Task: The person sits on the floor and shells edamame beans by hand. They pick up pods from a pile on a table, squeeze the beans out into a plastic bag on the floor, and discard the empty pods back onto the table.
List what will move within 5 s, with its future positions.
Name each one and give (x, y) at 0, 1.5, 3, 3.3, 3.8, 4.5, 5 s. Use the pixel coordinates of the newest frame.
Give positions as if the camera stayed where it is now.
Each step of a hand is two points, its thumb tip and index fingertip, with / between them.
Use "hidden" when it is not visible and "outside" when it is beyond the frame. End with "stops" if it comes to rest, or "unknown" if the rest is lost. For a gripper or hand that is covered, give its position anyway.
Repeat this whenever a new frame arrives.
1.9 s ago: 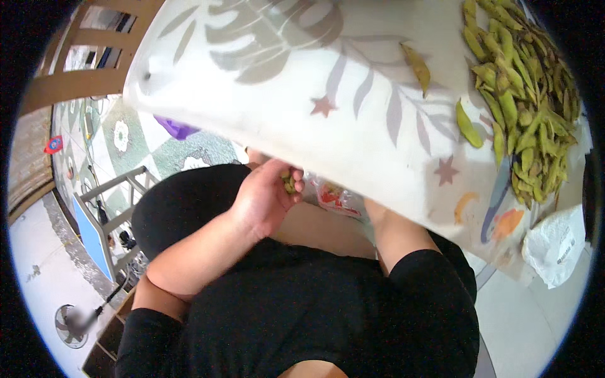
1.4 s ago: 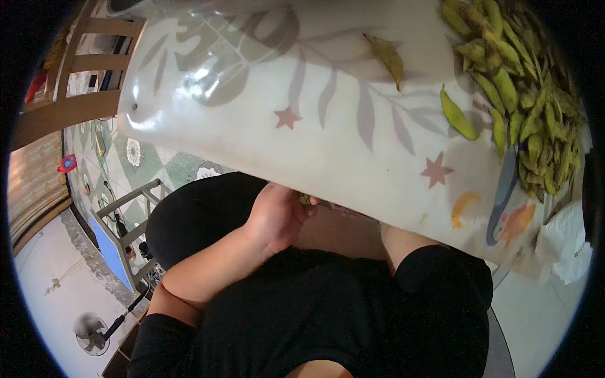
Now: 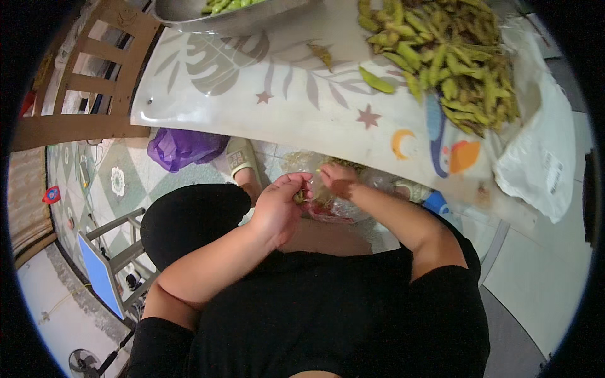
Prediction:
small green edamame pod: hidden (408, 195) (363, 218) (366, 226) (373, 218) (367, 215) (362, 236)
left hand: (297, 177)/(308, 177) (330, 73)/(341, 48) (360, 228)/(368, 216) (362, 231)/(360, 225) (366, 222)/(369, 217) (357, 217)/(365, 212) (356, 226)/(365, 224)
right hand: (326, 175)/(328, 172) (421, 205)/(420, 197) (373, 233)/(369, 239) (376, 236)/(374, 245) (377, 224)/(373, 238) (364, 227)/(364, 238) (368, 246)/(359, 267)

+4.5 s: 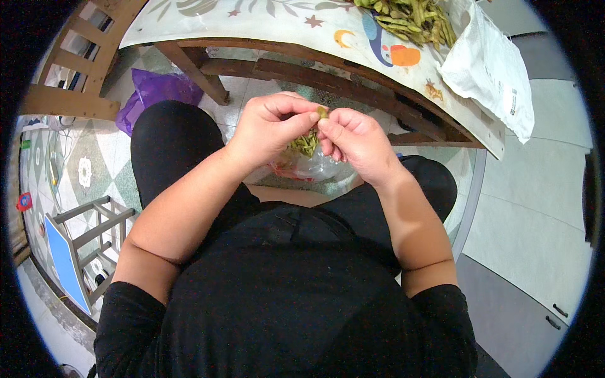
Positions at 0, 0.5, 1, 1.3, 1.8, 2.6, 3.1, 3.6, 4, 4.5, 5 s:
small green edamame pod: (322, 112) (319, 129) (316, 122) (313, 129) (320, 124) hidden hidden hidden hidden hidden hidden
long green edamame pod: hidden hidden hidden hidden hidden outside (353, 46) (320, 122) (315, 130) (311, 131) (319, 121)
left hand: (313, 116)/(320, 113) (313, 124)/(322, 122) (313, 111)/(315, 117) (311, 115)/(315, 123) (312, 121)/(319, 120) (305, 105)/(308, 125) (301, 101)/(310, 100) (319, 119)/(322, 109) (307, 117)/(305, 114) (309, 120)/(301, 121) (305, 110)/(311, 107)
right hand: (321, 121)/(323, 138) (326, 133)/(321, 161) (317, 129)/(318, 142) (321, 143)/(325, 140) (329, 133)/(337, 133) (373, 9)/(383, 9) (368, 67)/(364, 68) (327, 124)/(319, 127) (317, 131)/(310, 136) (314, 130)/(307, 137) (321, 117)/(314, 127)

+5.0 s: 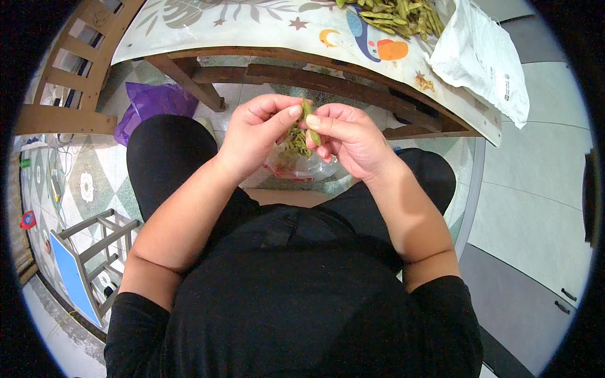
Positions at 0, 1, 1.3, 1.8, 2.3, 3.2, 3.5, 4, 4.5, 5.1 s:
long green edamame pod: (311, 122) (305, 121) (305, 126) (298, 127) (305, 112) (293, 115) (291, 119) (293, 113) (294, 108) (302, 99)
left hand: (296, 111)/(302, 108) (296, 123)/(296, 121) (295, 110)/(301, 112) (288, 105)/(293, 110) (294, 111)/(299, 109) (286, 113)/(289, 113) (284, 117)/(293, 118) (292, 115)/(292, 114) (293, 115)/(295, 112) (292, 113)/(295, 110)
right hand: (313, 118)/(306, 128) (306, 131)/(307, 133) (307, 124)/(303, 137) (300, 124)/(303, 130) (308, 112)/(305, 118) (299, 116)/(301, 114) (297, 119)/(299, 118) (301, 112)/(298, 111) (305, 107)/(304, 109) (317, 101)/(311, 106)

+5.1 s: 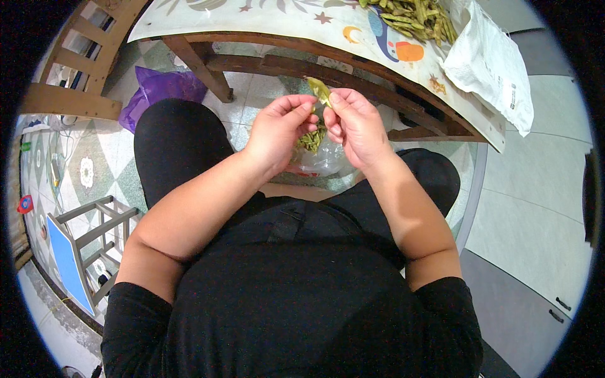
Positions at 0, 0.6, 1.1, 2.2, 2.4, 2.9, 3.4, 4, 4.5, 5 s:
long green edamame pod: (320, 92) (308, 104) (308, 102) hidden hidden hidden hidden hidden hidden hidden
green edamame pod: hidden hidden hidden hidden hidden (411, 27) (403, 35) (319, 106) (324, 119) (307, 114)
handful of shelled edamame beans: hidden (303, 127) hidden (296, 129) (297, 128) (300, 131) (302, 131) (293, 109) (294, 114) (296, 119)
left hand: (309, 105)/(311, 102) (309, 106)/(314, 108) (311, 111)/(317, 107) (303, 103)/(307, 118) (306, 104)/(309, 118) (310, 106)/(314, 121) (313, 106)/(319, 119) (318, 107)/(321, 103) (312, 102)/(318, 105) (301, 99)/(304, 104)
right hand: (334, 95)/(328, 99) (322, 105)/(319, 109) (318, 112)/(320, 103) (400, 23)/(394, 11) (400, 23)/(393, 14) (414, 34)/(418, 29) (419, 49)/(424, 43) (328, 118)/(323, 114) (328, 112)/(323, 120) (311, 113)/(311, 120)

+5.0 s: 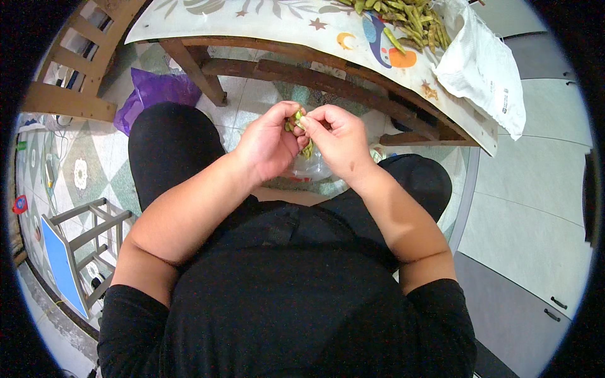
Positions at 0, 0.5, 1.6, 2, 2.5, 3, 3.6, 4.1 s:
green edamame pod: (301, 119) (297, 121) (307, 108) (308, 111) (309, 109) (311, 105) (300, 102) (304, 103)
handful of shelled edamame beans: (289, 124) (290, 128) (294, 129) stops
left hand: (295, 105)/(297, 109) (293, 106)/(302, 110) (297, 104)/(304, 113) (300, 106)/(310, 114) (305, 112)/(307, 114) (306, 111)/(309, 113) (301, 106)/(303, 110) (299, 107)/(306, 111)
right hand: (304, 119)/(304, 125) (304, 122)/(305, 122) (319, 108)/(314, 114) (315, 114)/(315, 117) (317, 110)/(319, 112) (322, 104)/(317, 109) (312, 112)/(310, 121) (317, 110)/(314, 119)

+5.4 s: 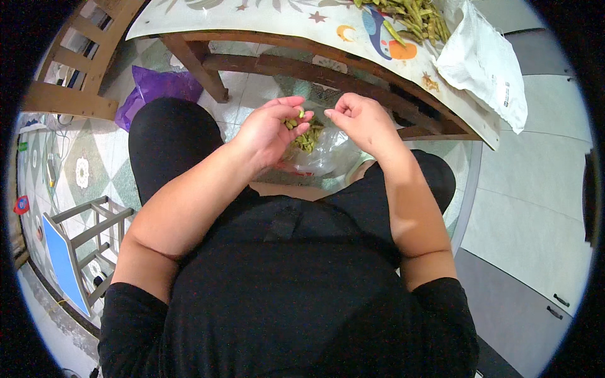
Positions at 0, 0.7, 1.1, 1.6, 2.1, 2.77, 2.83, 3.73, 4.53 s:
slender green edamame pod: (394, 33) (394, 34) (326, 112) (322, 100) (316, 118) (313, 107) (315, 113) (314, 112) (319, 116)
handful of shelled edamame beans: (292, 122) (292, 118) (292, 116) (282, 110) hidden hidden hidden (283, 107) (283, 111)
left hand: (297, 107)/(302, 100) (299, 94)/(307, 104) (321, 119)/(320, 104) (312, 103)/(311, 104) (306, 120)/(305, 116) (308, 111)/(304, 108) (308, 112)/(304, 110) (311, 103)/(310, 104) (312, 105)/(313, 97)
right hand: (333, 112)/(344, 115) (406, 46)/(409, 47) (343, 115)/(347, 117) (323, 109)/(316, 108) (324, 124)/(324, 119) (319, 108)/(312, 114) (319, 111)/(315, 118) (317, 113)/(311, 117) (319, 105)/(314, 112)

